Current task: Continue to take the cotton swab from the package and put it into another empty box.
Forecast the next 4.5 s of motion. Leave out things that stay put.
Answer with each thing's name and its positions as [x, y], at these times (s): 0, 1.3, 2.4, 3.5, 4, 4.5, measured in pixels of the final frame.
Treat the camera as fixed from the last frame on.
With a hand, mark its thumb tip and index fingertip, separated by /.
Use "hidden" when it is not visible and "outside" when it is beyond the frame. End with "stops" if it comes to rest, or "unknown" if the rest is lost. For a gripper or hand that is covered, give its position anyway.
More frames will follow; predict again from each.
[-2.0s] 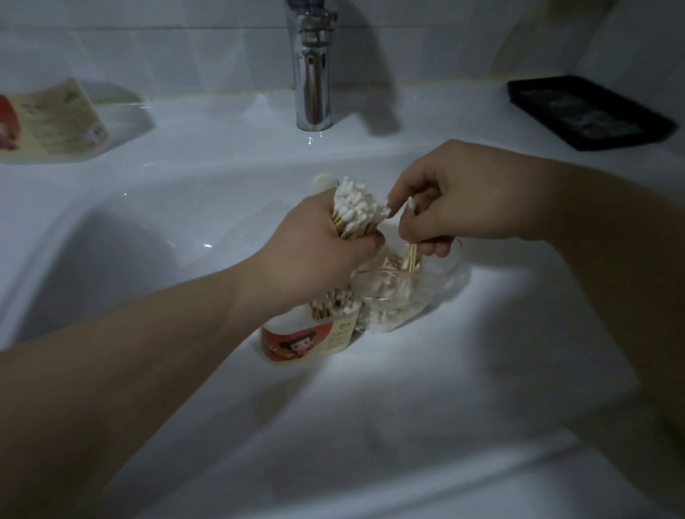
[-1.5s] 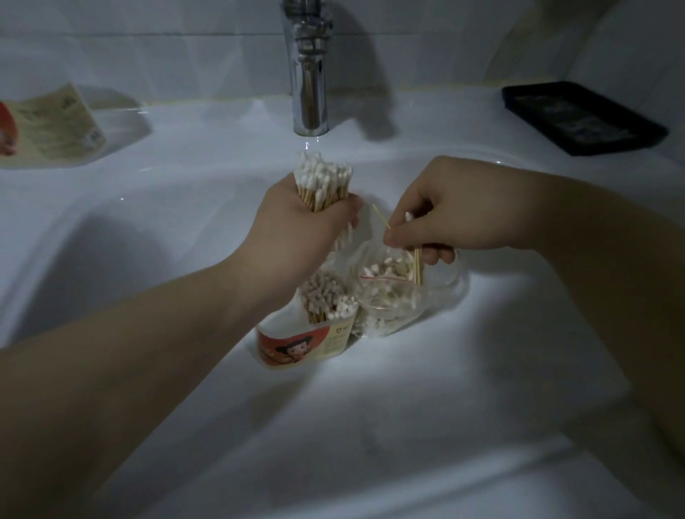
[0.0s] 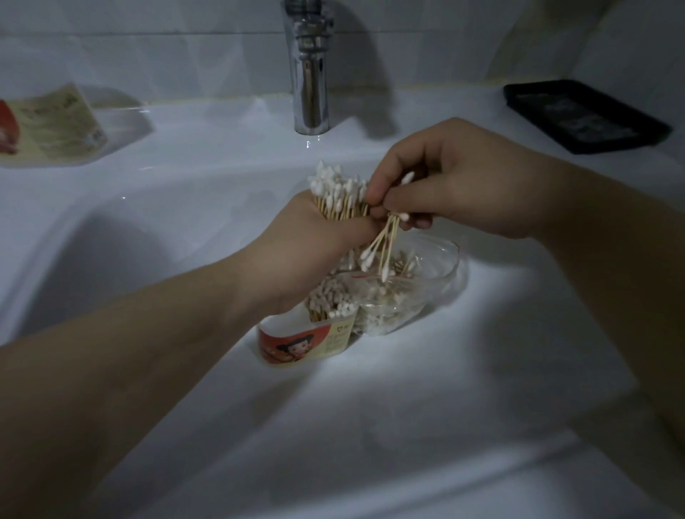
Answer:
bundle of cotton swabs: [340, 209] [341, 218] [345, 224] [324, 204] [334, 213] [347, 217]
left hand: [379, 228]/[384, 216] [365, 234]/[370, 228] [368, 152]/[392, 216] [360, 188]/[363, 191] [369, 203]/[371, 215] [382, 217]/[381, 212]
right hand: [390, 204]/[374, 203] [409, 215]/[386, 204] [402, 222]/[371, 212] [399, 280]/[363, 268] [384, 270]/[399, 268] [382, 199]/[377, 182]

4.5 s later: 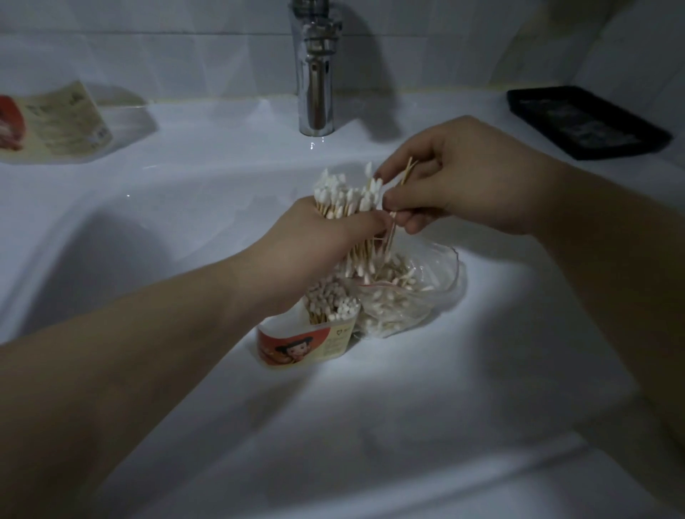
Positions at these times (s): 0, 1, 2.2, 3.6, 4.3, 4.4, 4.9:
bundle of cotton swabs: [351, 219] [339, 215] [323, 210] [343, 229] [341, 230] [342, 229] [340, 212]
left hand: [387, 219]/[385, 215] [372, 221]/[388, 206] [365, 207]/[369, 200] [376, 256]/[368, 246] [369, 253]/[362, 246] [369, 253]/[364, 244] [379, 226]/[373, 217]
right hand: [387, 201]/[382, 184] [353, 281]/[337, 140] [369, 251]/[360, 204] [385, 242]/[389, 248] [396, 209]/[408, 228] [393, 209]/[405, 227] [384, 209]/[391, 229]

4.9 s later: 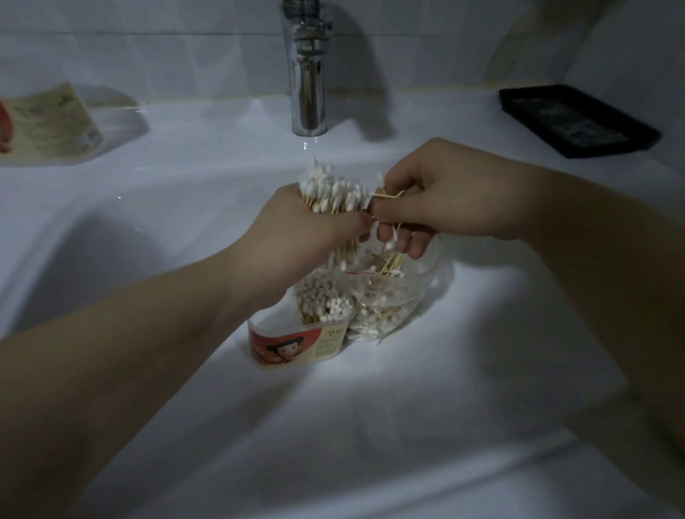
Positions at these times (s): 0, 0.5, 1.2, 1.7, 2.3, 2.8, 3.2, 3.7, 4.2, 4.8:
bundle of cotton swabs: [333, 212] [325, 213] [314, 205] [323, 209] [330, 213] [320, 207] [324, 210] [331, 218] [333, 220] [331, 225]
left hand: [371, 225]/[366, 216] [360, 213]/[358, 207] [347, 197]/[356, 197] [357, 193]/[367, 192] [367, 212]/[372, 202] [358, 196]/[362, 198] [361, 205]/[364, 199] [366, 221]/[371, 220] [367, 227]/[372, 227] [364, 234]/[362, 234]
right hand: [376, 208]/[384, 228] [377, 198]/[383, 226] [392, 248]/[362, 232] [374, 188]/[358, 169] [361, 158]/[351, 164] [390, 141]/[379, 137] [390, 188]/[357, 194] [393, 288]/[365, 277] [387, 265]/[392, 267] [395, 295]/[398, 286]

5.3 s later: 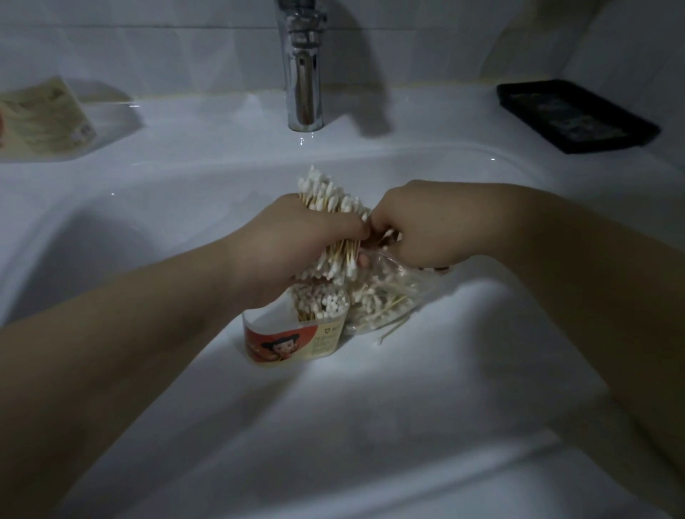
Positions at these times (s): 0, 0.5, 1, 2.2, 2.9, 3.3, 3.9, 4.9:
bundle of cotton swabs: [332, 224] [333, 227] [339, 231] [342, 229] [338, 228] [326, 212] [338, 222] [320, 208]
left hand: [363, 240]/[365, 236] [359, 253]/[349, 247] [376, 260]/[366, 247] [370, 244]/[363, 232] [373, 251]/[368, 235] [364, 224]/[358, 219] [371, 247]/[373, 231] [352, 219]/[345, 210]
right hand: [397, 238]/[370, 251] [386, 259]/[367, 257] [405, 273]/[389, 276] [395, 236]/[376, 232] [382, 227]/[363, 206] [394, 219]/[381, 216] [378, 221]/[364, 202] [389, 235]/[374, 223]

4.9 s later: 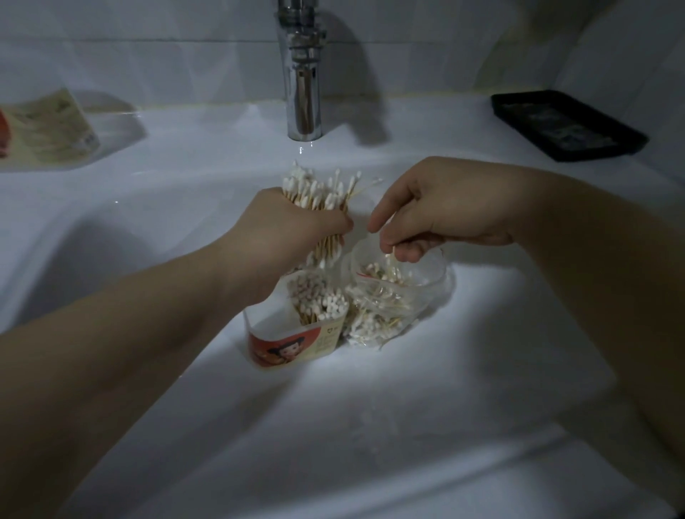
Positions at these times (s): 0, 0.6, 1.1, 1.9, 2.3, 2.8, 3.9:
bundle of cotton swabs: [319, 216] [325, 221] [325, 220] [331, 225] [329, 224] [325, 225] [315, 215]
left hand: [350, 226]/[344, 218] [357, 239]/[354, 219] [358, 233]/[362, 220] [365, 241]/[374, 224] [367, 233]/[371, 222] [362, 233]/[367, 222] [357, 204]/[375, 203]
right hand: [386, 242]/[372, 230] [338, 171]/[333, 199] [352, 194]/[352, 198] [344, 145]/[327, 179] [360, 170]/[348, 162] [399, 129]/[405, 116] [316, 284]/[301, 166]

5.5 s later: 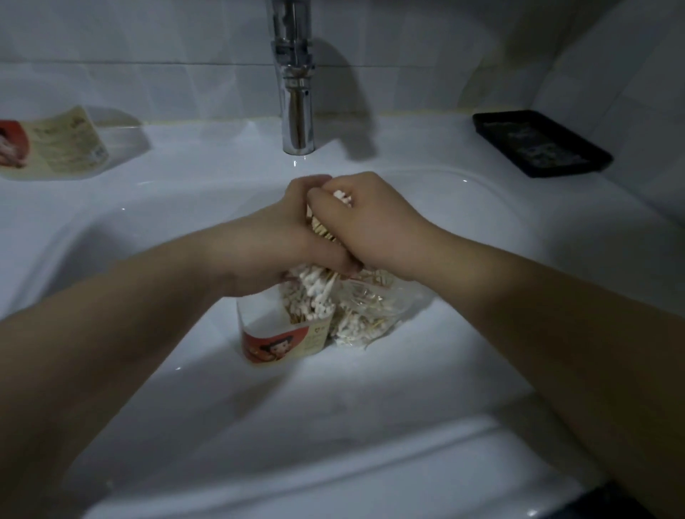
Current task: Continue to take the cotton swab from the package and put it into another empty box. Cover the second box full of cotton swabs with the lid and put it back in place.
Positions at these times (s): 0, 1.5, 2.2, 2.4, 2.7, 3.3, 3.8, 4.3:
bundle of cotton swabs: [323, 241] [276, 284] [281, 295] [272, 305] [272, 311] [270, 314] [268, 316] hidden
left hand: [366, 275]/[353, 189] [218, 217]/[230, 219] [234, 264]/[238, 245] [232, 265]/[240, 245] [234, 264]/[242, 247] [235, 266]/[245, 250] [238, 261]/[247, 243] [238, 260]/[245, 243]
right hand: [312, 190]/[319, 224] [255, 235]/[266, 255] [265, 252]/[282, 260] [248, 269]/[266, 268] [253, 284]/[258, 290] [249, 288]/[271, 298] [245, 363]/[251, 262] [248, 385]/[239, 274]

